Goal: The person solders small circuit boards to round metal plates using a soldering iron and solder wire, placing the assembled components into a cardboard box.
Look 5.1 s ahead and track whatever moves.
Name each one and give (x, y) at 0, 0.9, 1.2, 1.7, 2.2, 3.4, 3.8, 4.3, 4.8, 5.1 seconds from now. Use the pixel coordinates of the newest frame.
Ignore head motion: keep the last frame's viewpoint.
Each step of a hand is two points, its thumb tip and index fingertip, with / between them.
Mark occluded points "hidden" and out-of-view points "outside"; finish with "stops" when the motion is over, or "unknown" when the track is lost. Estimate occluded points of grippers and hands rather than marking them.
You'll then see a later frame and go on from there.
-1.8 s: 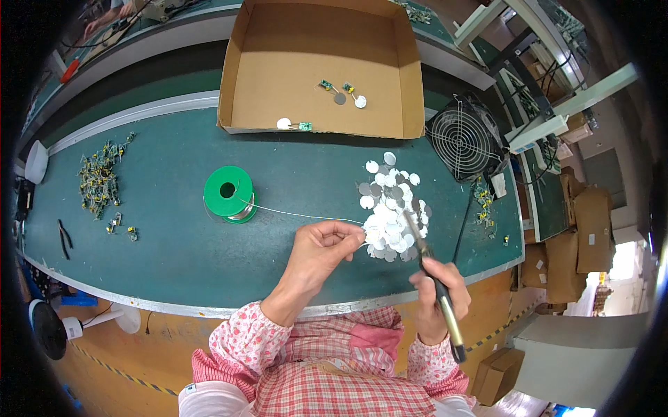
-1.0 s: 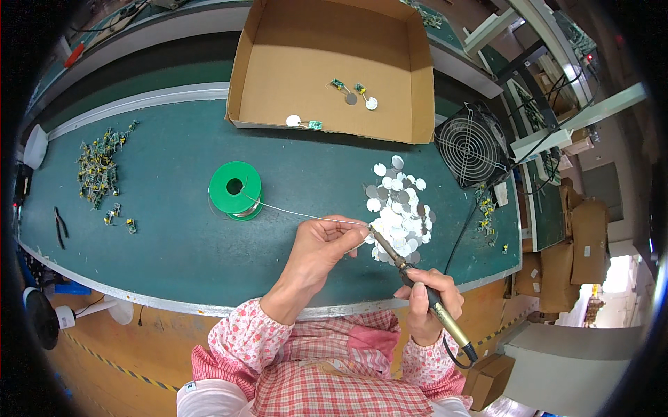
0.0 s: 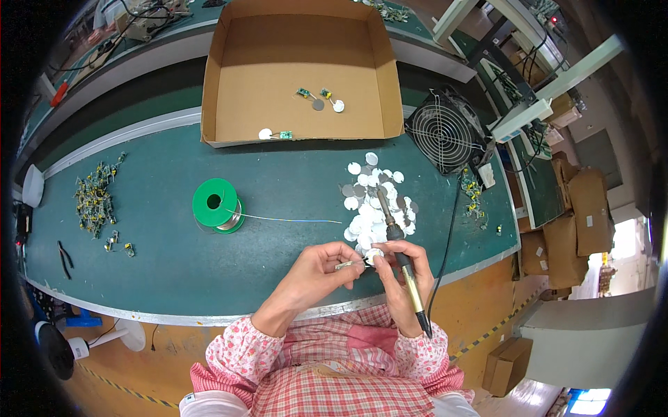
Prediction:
soldering iron: (403, 261) (411, 261) (420, 288) (404, 283) (407, 290) (408, 270) (408, 264) (409, 270) (412, 276) (409, 279)
small green circuit board: (343, 266) (339, 259) (327, 241) (329, 241) (323, 243) (329, 136) stops
round white metal plate: (375, 256) (369, 248) (357, 222) (357, 221) (352, 224) (347, 133) stops
handful of small circuit boards: hidden hidden hidden hidden hidden (108, 219) (201, 255) (231, 272) stops
handful of small circuit boards: hidden hidden hidden hidden hidden (100, 193) (100, 193) (104, 193) (125, 231) (159, 242)
left hand: (362, 266)/(361, 265) (357, 255)/(357, 252) (345, 230)/(346, 226) (343, 229)/(344, 225) (342, 233)/(342, 232) (119, 208)/(108, 201) (220, 254)/(203, 246) (140, 168)/(130, 154) (158, 224)/(156, 214) (202, 247)/(196, 236)
right hand: (379, 257)/(389, 243) (388, 259)/(397, 245) (416, 281)/(412, 272) (400, 278)/(397, 272) (394, 286)/(394, 277) (400, 258)/(397, 252) (402, 253)/(399, 247) (401, 254)/(399, 249) (401, 261)/(401, 255) (400, 263)/(400, 256)

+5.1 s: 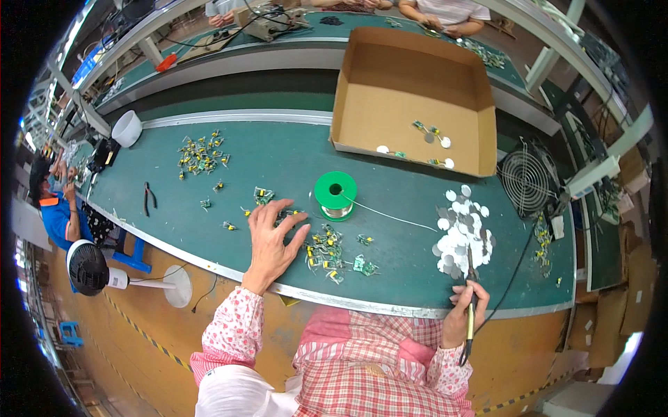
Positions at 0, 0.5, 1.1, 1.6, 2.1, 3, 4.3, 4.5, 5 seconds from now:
soldering iron: (472, 303) (466, 297) (454, 300) (463, 300) (467, 300) (458, 253) (471, 287) (480, 285) (476, 298)
small green circuit board: hidden (365, 235) (434, 288) (434, 298) (435, 298) (406, 275) (418, 279) hidden hidden
round white metal plate: hidden hidden hidden hidden hidden (446, 246) (446, 281) (443, 266) (437, 244)
left hand: (303, 226)/(301, 215) (364, 237)/(365, 229) (429, 291)/(428, 291) (425, 303)/(431, 301) (426, 300)/(427, 298) (421, 275)/(420, 274) (438, 279)/(440, 277) (434, 265)/(436, 263) (427, 243)/(427, 242)
right hand: (469, 286)/(470, 281) (458, 284)/(461, 278) (439, 291)/(447, 286) (439, 294)/(453, 288) (444, 291)/(459, 285) (447, 248)/(452, 241) (450, 280)/(460, 274) (464, 277)/(474, 268) (474, 288)/(470, 282)

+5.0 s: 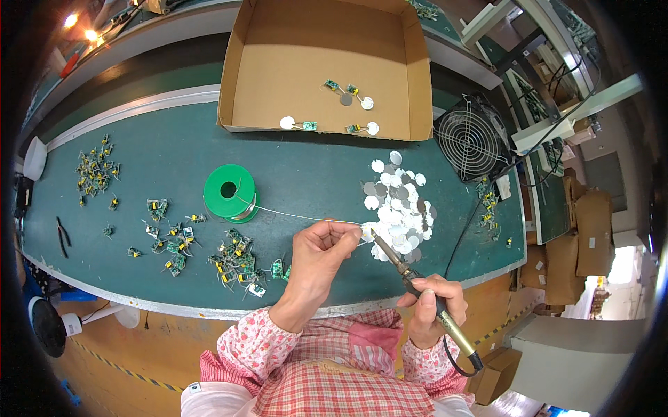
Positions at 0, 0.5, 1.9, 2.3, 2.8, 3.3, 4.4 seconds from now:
soldering iron: (426, 297) (419, 294) (425, 267) (425, 272) (429, 267) (426, 294) (452, 288)
small green circuit board: hidden hidden (356, 262) (356, 267) (352, 254) (339, 233) (363, 242)
round white metal plate: (369, 231) (371, 232) (389, 258) (389, 265) (383, 251) (369, 217) (400, 233)
left hand: (357, 233)/(357, 230) (358, 233)/(359, 228) (376, 276)/(372, 269) (378, 279)/(373, 274) (372, 261)/(371, 256) (360, 228)/(361, 227) (386, 239)/(384, 231)
right hand: (422, 287)/(417, 279) (406, 281)/(408, 274) (401, 261)/(411, 248) (402, 270)/(411, 258) (407, 261)/(420, 246) (425, 289)/(428, 277) (457, 278)/(450, 272)

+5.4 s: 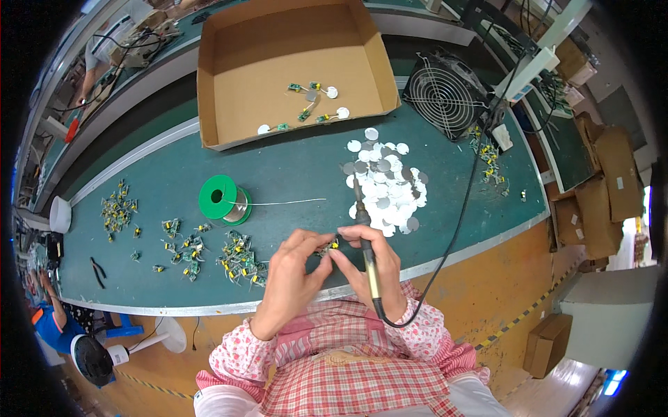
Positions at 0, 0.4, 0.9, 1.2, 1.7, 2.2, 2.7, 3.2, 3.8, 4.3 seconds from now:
soldering iron: (366, 245) (371, 246) (386, 238) (393, 245) (413, 240) (407, 253) (418, 261) (413, 225) (411, 234) (415, 245)
small green circuit board: (333, 246) (337, 248) (348, 243) (357, 240) (386, 234) (373, 253) (381, 268) (332, 264) (338, 255) (351, 259)
round white metal plate: hidden hidden hidden hidden hidden hidden hidden (379, 226) (378, 243) (383, 251)
small green circuit board: (323, 251) (328, 252) (336, 249) (341, 245) (303, 242) (296, 239) stops
left hand: (325, 256)/(328, 237) (334, 258)/(334, 242) (340, 255)/(339, 237) (349, 252)/(345, 237) (312, 246)/(304, 229) (364, 257)/(365, 246) (372, 269)/(372, 260) (352, 263)/(350, 250) (357, 249)/(356, 247) (371, 252)/(368, 250)
right hand: (337, 250)/(349, 231) (348, 245)/(356, 231) (356, 242)/(371, 227) (360, 242)/(377, 230) (379, 237)/(399, 227) (382, 253)/(391, 245) (388, 260)/(400, 253) (386, 225)/(396, 217) (382, 239)/(392, 224) (387, 250)/(397, 239)

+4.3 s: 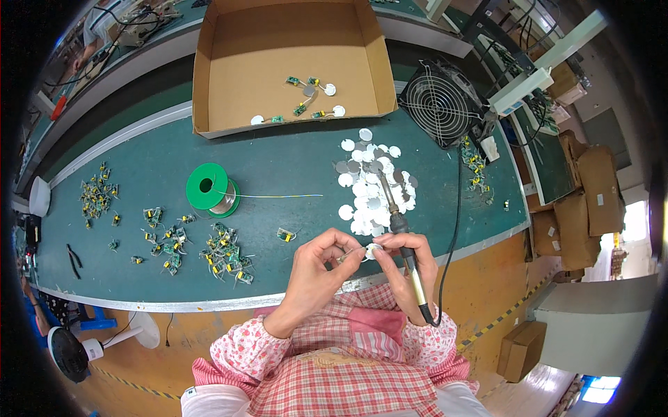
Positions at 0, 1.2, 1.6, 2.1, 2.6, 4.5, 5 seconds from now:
soldering iron: (405, 246) (402, 264) (391, 259) (392, 228) (391, 232) (397, 254) (400, 257)
small green circuit board: (339, 259) (317, 222) (321, 228) (328, 236) (334, 243) (316, 216) (315, 219)
round white metal plate: (373, 251) (350, 207) (350, 206) (352, 216) (366, 235) (340, 196) (341, 200)
left hand: (360, 252)/(356, 249) (328, 204)/(329, 202) (326, 203)/(329, 201) (331, 215)/(334, 214) (347, 243)/(347, 242) (326, 206)/(327, 203) (327, 209)/(331, 208)
right hand: (377, 250)/(388, 240) (389, 254)/(391, 245) (375, 250)/(376, 240) (367, 228)/(381, 210) (367, 230)/(377, 216) (390, 245)/(388, 239) (395, 250)/(393, 242)

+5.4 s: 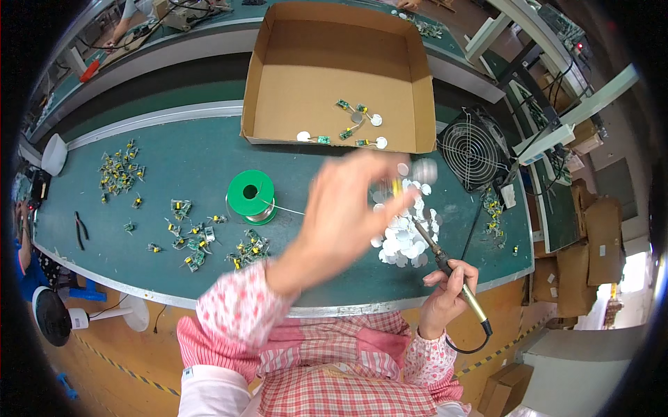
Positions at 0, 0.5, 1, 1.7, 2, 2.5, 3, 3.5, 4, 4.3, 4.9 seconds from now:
soldering iron: (452, 274) (417, 279) (401, 276) (412, 282) (425, 262) (397, 242) (426, 270) (424, 271) (423, 268) (435, 286) (419, 288)
small green circuit board: (388, 189) (358, 131) stops
round white metal plate: (424, 171) (374, 141) stops
small green circuit board: hidden (322, 253) (366, 274) (370, 290) (347, 263) (341, 262) (359, 268) (357, 270) hidden hidden hidden
round white metal plate: hidden hidden hidden hidden (391, 252) (378, 237) (392, 268) (391, 268) (389, 262) (379, 242) (374, 227)
left hand: (405, 198)/(396, 168) (324, 255)/(324, 244) (356, 276)/(353, 265) (375, 293)/(375, 278) (360, 269)/(361, 262) (357, 259)/(356, 258) (379, 268)/(377, 262) (379, 268)/(381, 263) (377, 259)/(379, 257) (368, 241)/(370, 239) (360, 228)/(363, 225)
right hand: (461, 268)/(451, 263) (409, 267)/(402, 262) (373, 273)/(382, 261) (379, 285)/(397, 271) (397, 254)/(409, 247) (379, 243)/(388, 231) (399, 264)/(411, 254) (398, 264)/(409, 258) (405, 260)/(410, 250) (420, 278)/(425, 268) (409, 274)/(409, 266)

